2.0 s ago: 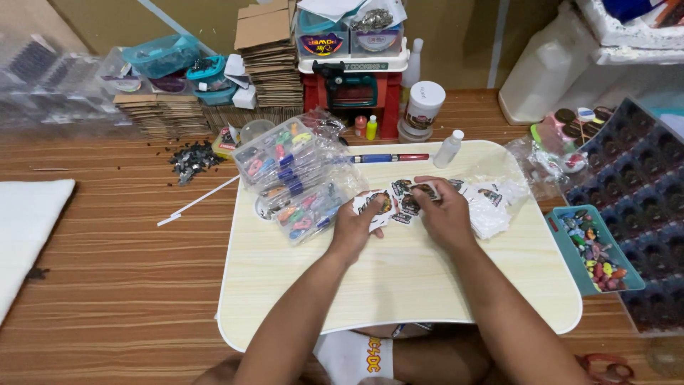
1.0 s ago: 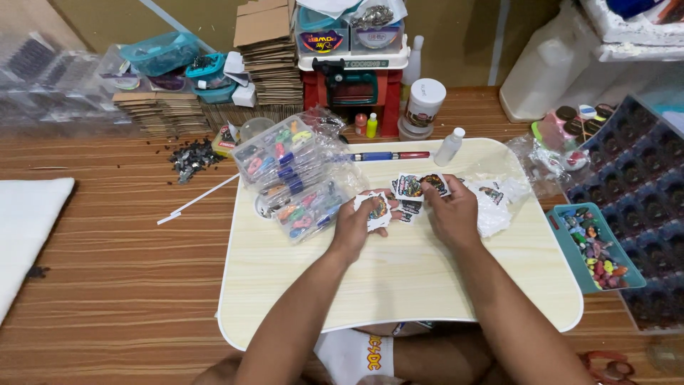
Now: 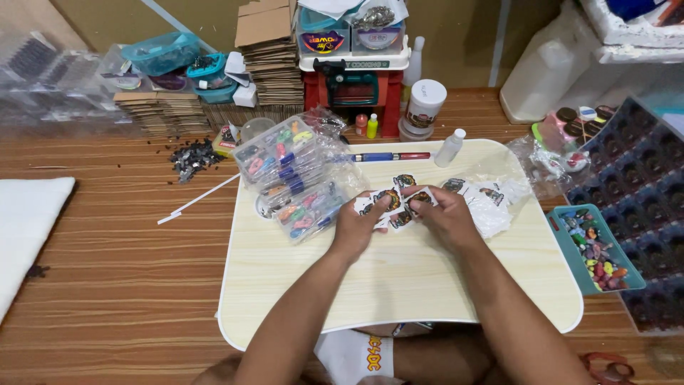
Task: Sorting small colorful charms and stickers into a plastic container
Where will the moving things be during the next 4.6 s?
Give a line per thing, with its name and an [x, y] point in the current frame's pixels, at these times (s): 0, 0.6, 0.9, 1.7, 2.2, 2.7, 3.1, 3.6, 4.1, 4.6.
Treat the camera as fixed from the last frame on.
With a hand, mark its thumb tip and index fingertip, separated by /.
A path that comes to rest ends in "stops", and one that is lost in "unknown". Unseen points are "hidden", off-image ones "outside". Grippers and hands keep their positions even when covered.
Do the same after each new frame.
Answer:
stack of printed stickers: [379, 204] [374, 211] [375, 208] [375, 211] [376, 210] [390, 208] [395, 212] [403, 206] [396, 205] [392, 203]
left hand: [386, 199]/[386, 195] [377, 206]/[387, 193] [381, 203]/[385, 192] [383, 201]/[389, 193] [381, 206]/[389, 194] [384, 207]/[391, 193] [394, 211]/[385, 204] [397, 217]/[396, 201] [399, 217]/[397, 206] [395, 215]/[392, 205]
right hand: [411, 205]/[406, 193] [423, 188]/[423, 186] [416, 193]/[417, 191] [421, 190]/[423, 184] [419, 193]/[415, 185] [400, 208]/[396, 190] [392, 217]/[388, 200] [402, 213]/[402, 198] [424, 192]/[431, 185] [437, 200]/[443, 189]

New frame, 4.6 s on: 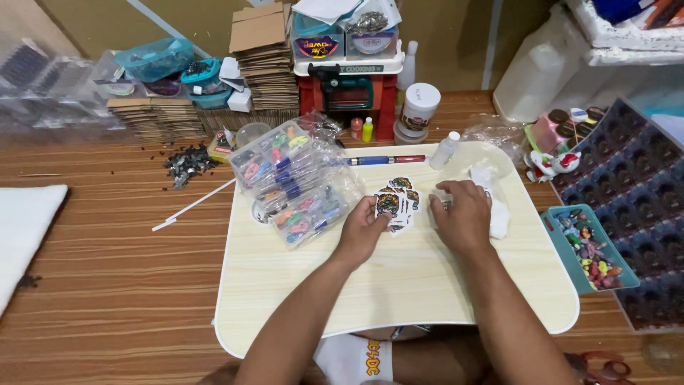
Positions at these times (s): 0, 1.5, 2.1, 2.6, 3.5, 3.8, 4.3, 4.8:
stack of printed stickers: [388, 204] [388, 202] [377, 191] [392, 192] [401, 200] hidden hidden hidden
clear plastic bag of stickers: [488, 203] [473, 222] [436, 226] [441, 226] [452, 227] [451, 224] [449, 226] [441, 228]
left hand: [391, 216]/[388, 206] [389, 214]/[384, 193] [380, 204]/[366, 181] [389, 207]/[378, 186] [394, 221]/[404, 214] [404, 233]/[403, 218] [402, 221]/[388, 220] [397, 213]/[374, 225]
right hand: [432, 200]/[439, 189] [473, 254]/[485, 204] [428, 259]/[426, 205] [427, 255]/[428, 205] [432, 250]/[433, 204] [432, 247]/[434, 203] [432, 240]/[435, 202] [431, 236]/[433, 204]

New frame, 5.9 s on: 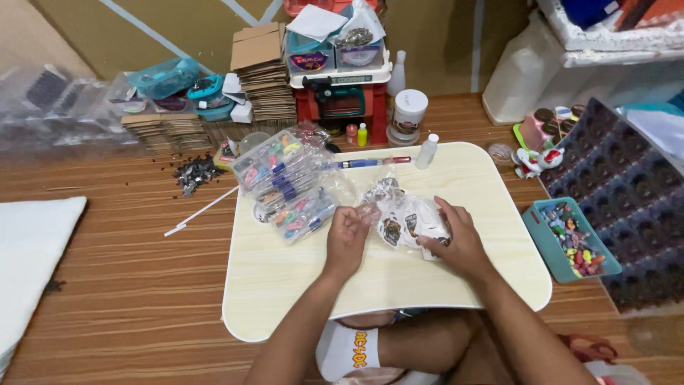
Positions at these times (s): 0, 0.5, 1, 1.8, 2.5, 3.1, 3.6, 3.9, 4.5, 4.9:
clear plastic bag of stickers: [404, 221] [408, 226] [418, 226] [422, 226] [408, 247] [412, 257] [409, 263] [412, 258] [411, 260] [407, 269]
left hand: [364, 221]/[355, 222] [401, 209]/[379, 179] [396, 203]/[398, 197] [393, 212]/[399, 219] [379, 235]/[381, 246] [387, 244]/[377, 256] [396, 248]/[387, 248] [385, 234]/[374, 261] [414, 296]/[405, 232] [389, 292]/[392, 244]
right hand: [417, 242]/[434, 200] [432, 224]/[432, 209] [443, 222]/[440, 212] [465, 204]/[453, 215] [434, 237]/[427, 252] [435, 247]/[433, 260] [430, 255]/[425, 251] [434, 229]/[433, 258] [427, 235]/[440, 233] [445, 255]/[420, 243]

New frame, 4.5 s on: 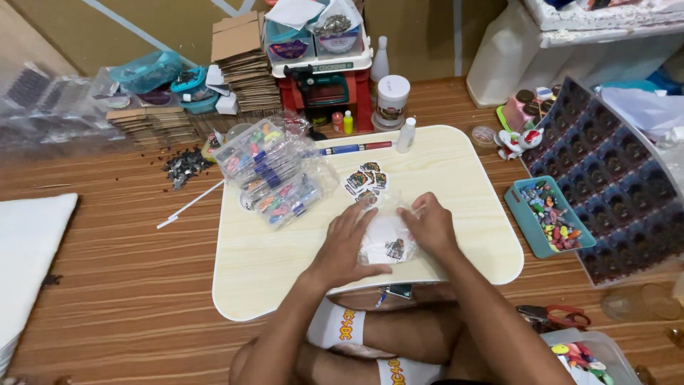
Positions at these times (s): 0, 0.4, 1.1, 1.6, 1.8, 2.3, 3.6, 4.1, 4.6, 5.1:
clear plastic bag of stickers: [386, 237] [383, 246] [395, 221] [400, 218] [406, 220] [425, 209] [443, 147] stops
left hand: [387, 269]/[379, 211] [367, 269]/[369, 223] [379, 226]/[363, 227] [384, 258]/[386, 232] [384, 239]/[386, 234] [407, 218]/[411, 211] [434, 214]/[430, 197] [431, 230]/[428, 212] [430, 227]/[429, 210] [429, 236]/[428, 221]
right hand: [402, 214]/[415, 212] [418, 231]/[395, 222] [422, 239]/[424, 228] [433, 257]/[415, 228] [420, 259]/[416, 228] [431, 232]/[428, 218] [458, 219]/[461, 203] [455, 234]/[456, 219] stops

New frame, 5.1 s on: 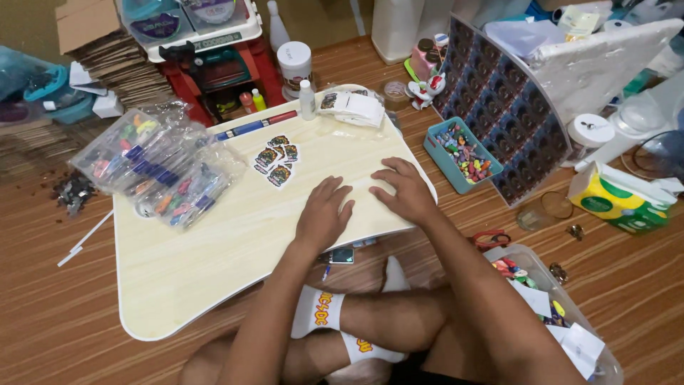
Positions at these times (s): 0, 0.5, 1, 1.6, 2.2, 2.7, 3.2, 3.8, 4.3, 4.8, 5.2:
clear plastic tub of colorful charms: [550, 315] [550, 315] [550, 315] [550, 315] [548, 342] [533, 342] [534, 338] [554, 315] [562, 260] [411, 208] [347, 195]
left hand: [352, 203]/[349, 189] [351, 203]/[349, 189] [353, 204]/[350, 189] [411, 225]/[411, 210] [488, 269]/[495, 255] [481, 286]/[483, 277] [471, 284]/[485, 278] [483, 268]/[496, 259] [460, 225]/[473, 208] [316, 214]/[328, 195] [265, 241]/[276, 213]
right hand: [374, 192]/[374, 178] [374, 192]/[373, 178] [374, 193]/[373, 179] [422, 216]/[419, 204] [532, 275]/[530, 259] [565, 324]/[564, 304] [575, 326]/[567, 298] [604, 295]/[587, 270] [607, 218]/[586, 188] [440, 155]/[412, 138] [365, 142]/[337, 133]

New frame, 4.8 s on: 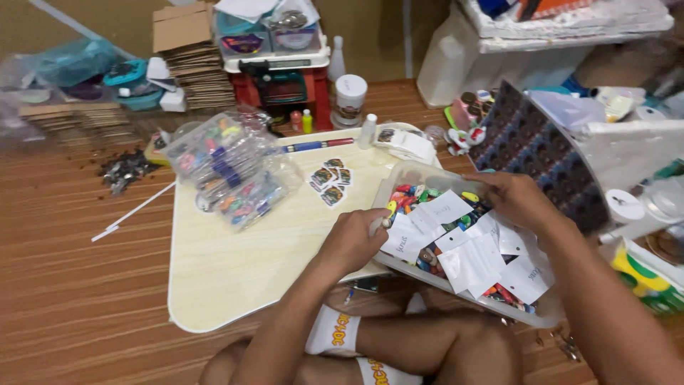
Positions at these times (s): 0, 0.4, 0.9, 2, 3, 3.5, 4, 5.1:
clear plastic tub of colorful charms: [466, 242] [410, 218] [411, 218] [400, 221] [392, 217] stops
white paper slip with handwritten name: [406, 237] [406, 237] [406, 237] hidden [353, 205] [352, 198] [346, 190] [299, 189]
small white plastic pouch: [444, 211] [444, 211] [444, 211] hidden [382, 186] [380, 208] [410, 190] [382, 185]
left hand: [381, 230]/[390, 216] [335, 246]/[344, 223] [344, 240]/[340, 217] [338, 240]/[350, 208] [358, 202]/[353, 190] [357, 197]/[350, 198] [345, 210]/[350, 195] [287, 201]/[298, 182]
right hand: [492, 198]/[467, 179] [424, 174]/[400, 161] [462, 196]/[452, 179] [446, 187]/[435, 173] [395, 190]/[392, 174] [389, 205]/[390, 192] [399, 192]/[410, 186] [394, 183]/[402, 178]

